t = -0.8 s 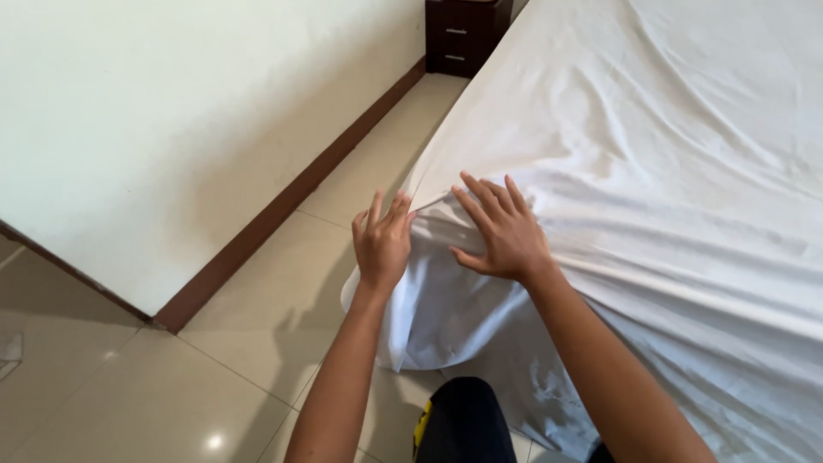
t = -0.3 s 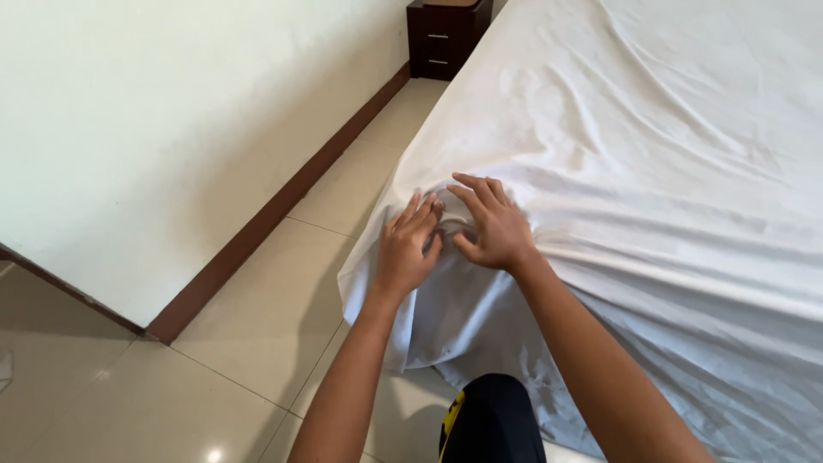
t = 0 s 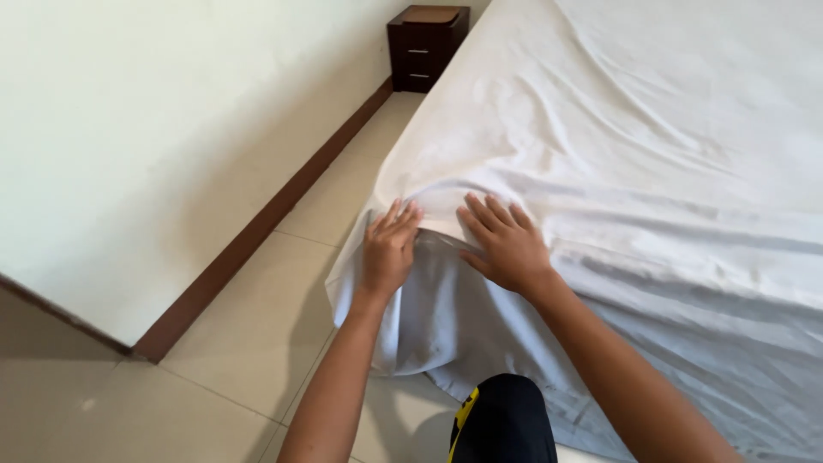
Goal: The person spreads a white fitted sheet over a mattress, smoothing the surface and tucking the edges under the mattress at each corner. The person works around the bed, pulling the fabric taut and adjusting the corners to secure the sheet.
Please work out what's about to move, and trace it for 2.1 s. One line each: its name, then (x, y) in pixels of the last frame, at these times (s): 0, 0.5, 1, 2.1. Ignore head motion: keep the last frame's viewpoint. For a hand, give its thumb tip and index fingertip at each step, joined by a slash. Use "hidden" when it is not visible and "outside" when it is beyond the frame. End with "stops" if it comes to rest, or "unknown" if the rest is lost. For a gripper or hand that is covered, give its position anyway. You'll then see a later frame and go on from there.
white bed sheet: (604, 199) (669, 214) (713, 231) outside
left hand: (416, 229)/(423, 210) (487, 269)/(484, 236) (511, 266)/(524, 258) (698, 286)/(707, 277)
right hand: (463, 256)/(462, 209) (529, 281)/(511, 255) (652, 291)/(649, 251) outside/(822, 302)

